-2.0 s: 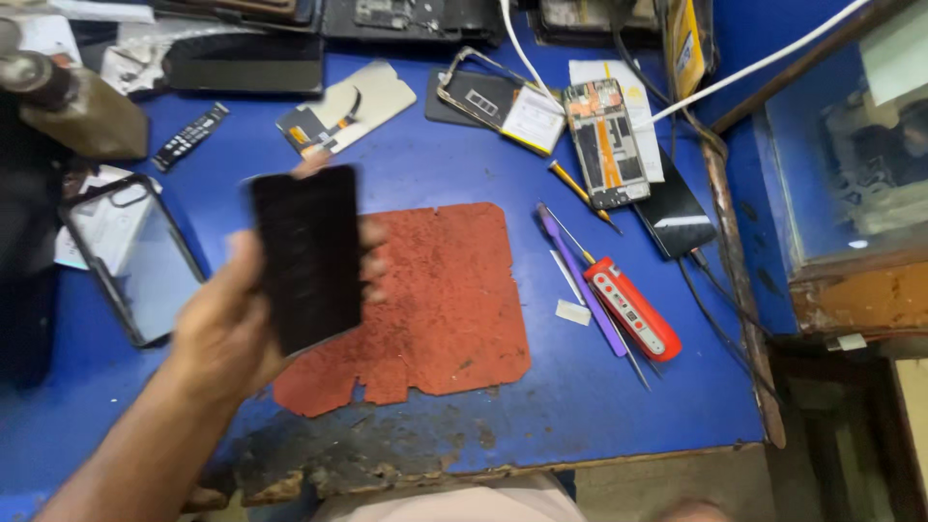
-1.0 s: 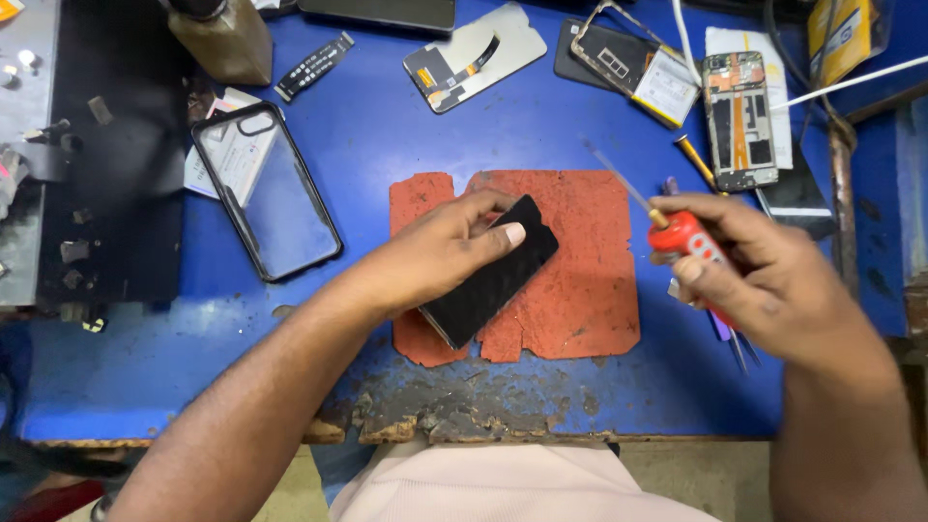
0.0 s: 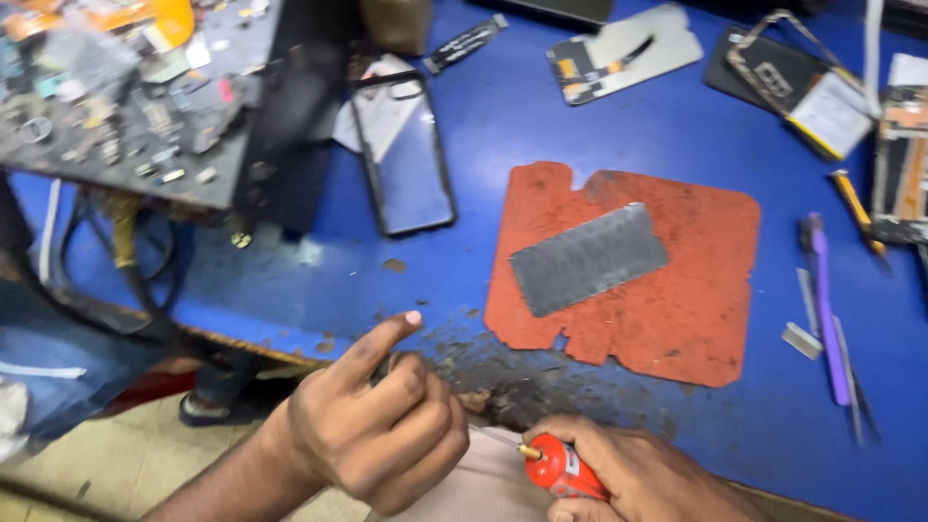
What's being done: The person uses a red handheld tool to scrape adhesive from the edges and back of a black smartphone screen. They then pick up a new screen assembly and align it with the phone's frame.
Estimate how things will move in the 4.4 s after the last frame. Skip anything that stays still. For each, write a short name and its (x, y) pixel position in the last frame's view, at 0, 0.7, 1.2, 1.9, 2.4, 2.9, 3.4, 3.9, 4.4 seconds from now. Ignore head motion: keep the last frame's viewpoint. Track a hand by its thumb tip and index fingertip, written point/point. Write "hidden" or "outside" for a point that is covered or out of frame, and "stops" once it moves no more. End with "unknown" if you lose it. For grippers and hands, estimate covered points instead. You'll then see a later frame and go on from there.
black smartphone screen: (589, 260) (589, 260) (589, 260) (589, 260) (589, 260) (589, 260) (589, 260) (592, 267) (581, 234)
red rotary glue remover tool: (568, 473) (581, 440) (595, 425) (588, 425) (582, 421) (586, 419) (709, 390) (751, 380) (776, 365)
left hand: (448, 390)/(435, 396) (262, 303)/(245, 302) (240, 248)/(210, 246) (230, 216)/(218, 221) (228, 218)/(210, 223) (247, 274)/(242, 280) (482, 297)/(489, 261) (553, 330)/(547, 236) (593, 283)/(581, 171)
right hand: (552, 507)/(538, 440) (579, 466)/(572, 398) (595, 445)/(595, 381) (586, 443)/(588, 379) (578, 441)/(580, 377) (575, 441)/(574, 362) (673, 408)/(697, 338) (694, 387)/(735, 326) (719, 376)/(754, 312)

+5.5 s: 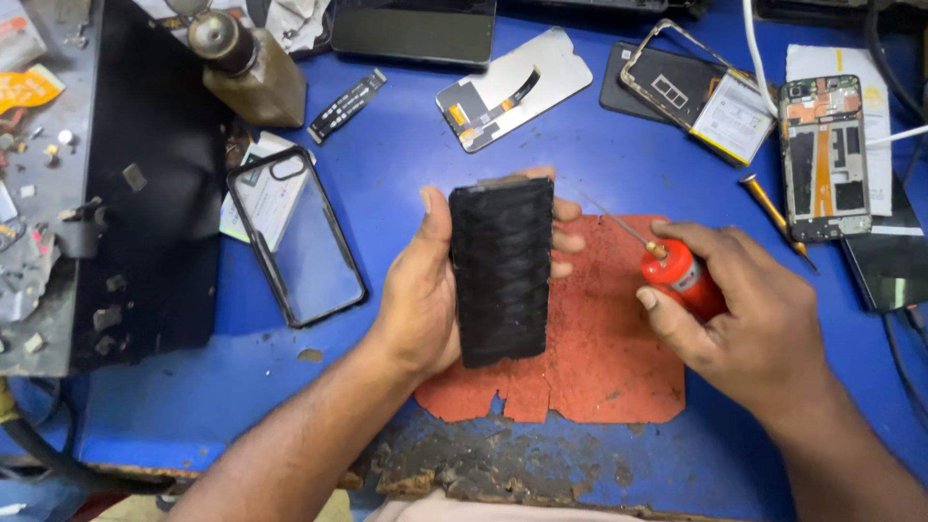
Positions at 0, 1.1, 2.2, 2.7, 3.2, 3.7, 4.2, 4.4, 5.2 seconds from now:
black smartphone screen: (502, 270) (506, 283) (492, 277) (484, 274) (477, 267) (468, 262) (456, 252) (445, 246) (422, 229)
red rotary glue remover tool: (684, 281) (669, 292) (656, 304) (648, 306) (644, 308) (641, 313) (639, 314) (636, 315) (626, 319)
left hand: (424, 186)/(545, 177) (423, 196)/(545, 184) (405, 183)/(527, 168) (396, 180)/(516, 161) (383, 172)/(500, 150) (364, 168)/(485, 138) (347, 163)/(470, 131) (329, 156)/(455, 121) (285, 158)/(407, 107)
right hand: (647, 291)/(667, 233) (633, 298)/(653, 245) (625, 309)/(639, 263) (623, 312)/(632, 266) (621, 316)/(626, 272) (616, 320)/(625, 275) (617, 323)/(620, 277) (613, 323)/(617, 278) (607, 327)/(608, 282)

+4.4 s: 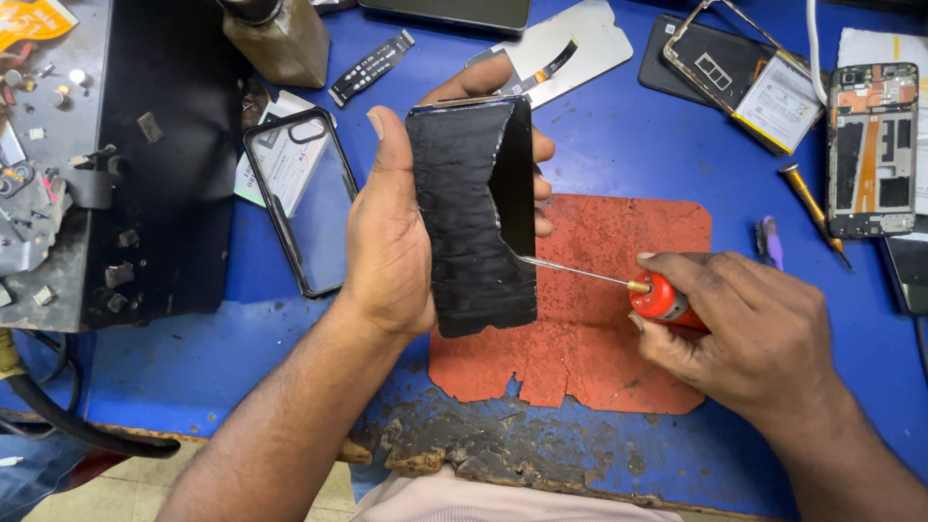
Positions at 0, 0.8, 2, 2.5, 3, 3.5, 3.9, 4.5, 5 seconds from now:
black smartphone screen: (476, 218) (449, 198) (435, 187) (423, 178) (415, 174) (405, 167) (401, 163) (391, 159) (379, 159)
red rotary glue remover tool: (670, 302) (659, 305) (656, 307) (651, 303) (651, 302) (650, 299) (649, 298) (649, 297) (641, 299)
left hand: (365, 107)/(500, 78) (314, 107)/(447, 59) (295, 99)/(431, 50) (273, 108)/(400, 42) (264, 104)/(387, 40) (250, 100)/(371, 33) (249, 99)/(369, 30) (222, 89)/(345, 26) (206, 101)/(329, 32)
right hand: (644, 309)/(653, 262) (637, 312)/(643, 265) (635, 313)/(637, 265) (626, 314)/(634, 262) (621, 310)/(634, 262) (620, 311)/(631, 260) (618, 309)/(631, 258) (618, 312)/(629, 257) (615, 315)/(622, 258)

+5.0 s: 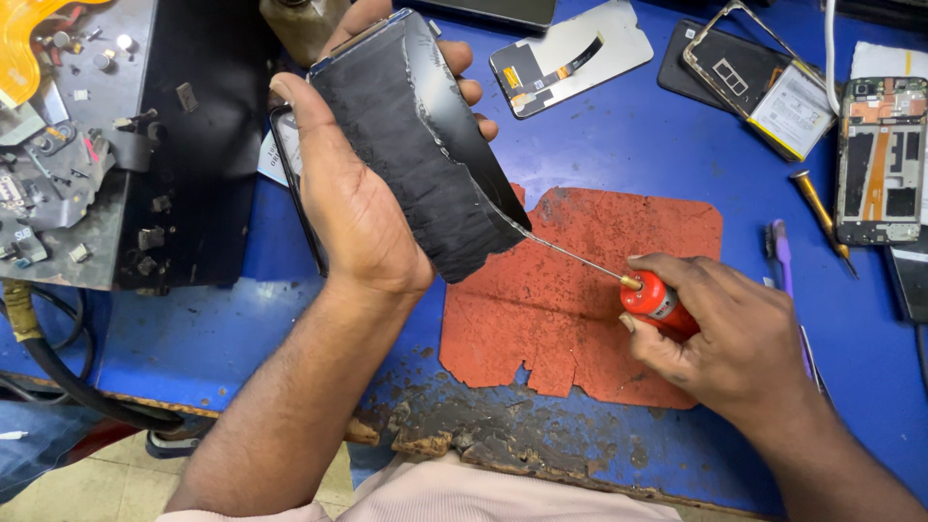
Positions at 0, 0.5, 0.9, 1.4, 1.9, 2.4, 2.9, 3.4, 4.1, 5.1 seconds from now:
black smartphone screen: (420, 146) (416, 148) (407, 144) (390, 139) (386, 135) (377, 130) (525, 189) (551, 275) (541, 271) (541, 271)
red rotary glue remover tool: (660, 303) (644, 303) (639, 303) (631, 310) (629, 316) (629, 321) (724, 290) (737, 285) (618, 343) (684, 320)
left hand: (264, 77)/(383, 20) (254, 92)/(374, 34) (252, 95)/(365, 34) (217, 87)/(341, 29) (217, 95)/(358, 36) (209, 97)/(341, 33) (437, 101)/(538, 65) (589, 209)/(583, 168) (569, 191)/(594, 211) (461, 151)/(451, 147)
right hand: (631, 317)/(644, 261) (613, 317)/(624, 261) (610, 317)/(619, 264) (603, 325)/(611, 270) (601, 333)/(608, 278) (602, 334)/(606, 281) (704, 294)/(702, 231) (713, 285)/(717, 225) (609, 333)/(579, 291) (671, 309)/(661, 263)

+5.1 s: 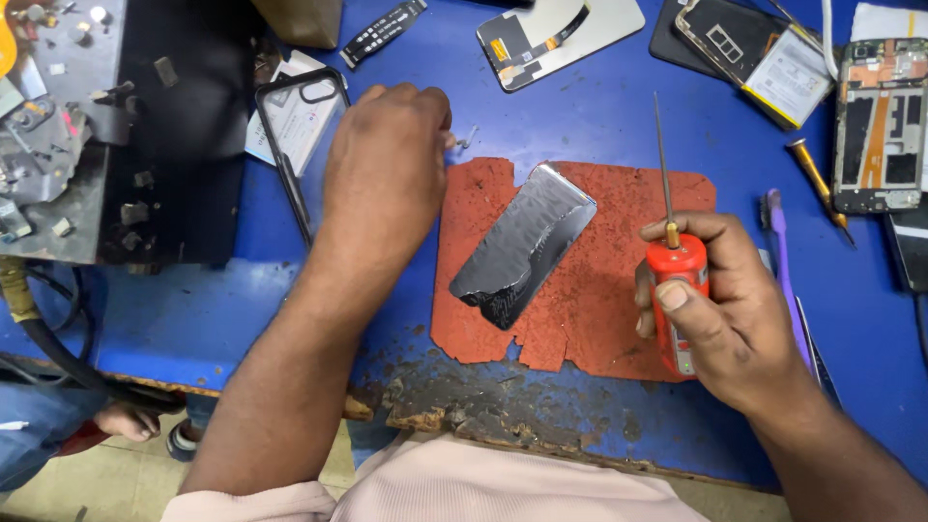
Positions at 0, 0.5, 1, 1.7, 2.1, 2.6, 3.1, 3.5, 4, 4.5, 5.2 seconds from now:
black smartphone screen: (523, 245) (552, 225) (560, 229) (560, 210) (557, 212) (597, 224) (599, 230) (594, 227) (581, 225) (566, 224) (587, 242)
red rotary glue remover tool: (679, 299) (711, 286) (721, 281) (707, 260) (707, 258) (691, 260) (676, 262) (675, 266) (672, 270) (680, 268) (665, 273)
left hand: (448, 132)/(439, 129) (568, 274)/(560, 169) (561, 244)/(554, 128) (567, 193)/(597, 131) (468, 115)/(600, 125) (488, 140)/(625, 115) (499, 145)/(627, 125) (500, 149)/(619, 122) (481, 141)/(603, 106) (478, 135)/(595, 101) (514, 156)/(621, 132)
right hand: (665, 288)/(655, 241) (697, 275)/(695, 221) (707, 269)/(712, 210) (668, 263)/(696, 205) (665, 263)/(695, 203) (653, 265)/(681, 209) (642, 270)/(667, 214) (641, 273)/(665, 216) (636, 276)/(659, 222) (647, 274)/(669, 219) (635, 280)/(654, 224)

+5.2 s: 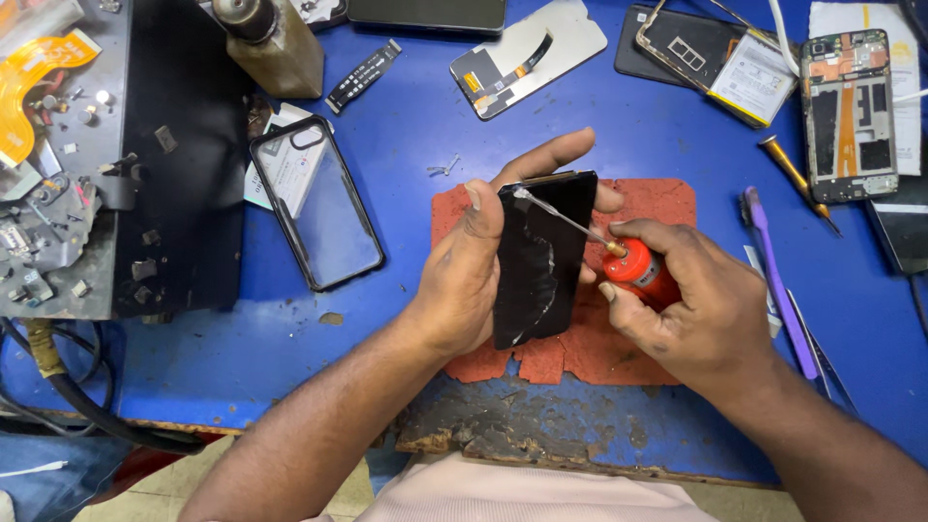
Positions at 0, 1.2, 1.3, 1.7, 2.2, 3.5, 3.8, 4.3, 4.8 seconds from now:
black smartphone screen: (541, 258) (540, 263) (540, 263) (525, 261) (554, 264) (532, 284) stops
red rotary glue remover tool: (642, 276) (638, 280) (638, 280) (675, 268) (686, 257) (591, 328) (584, 327) (655, 302) (671, 291)
left hand: (467, 185)/(578, 147) (464, 194)/(585, 147) (460, 190)/(582, 147) (444, 166)/(574, 148) (561, 258)/(564, 198) (518, 186)/(543, 194) (491, 166)/(516, 177) (418, 155)/(409, 151) (456, 156)/(436, 156)
right hand: (615, 285)/(626, 229) (609, 293)/(623, 235) (609, 293)/(622, 235) (639, 273)/(662, 212) (647, 261)/(684, 206) (569, 326)/(574, 281) (560, 324)/(564, 283) (633, 299)/(644, 251) (645, 288)/(664, 232)

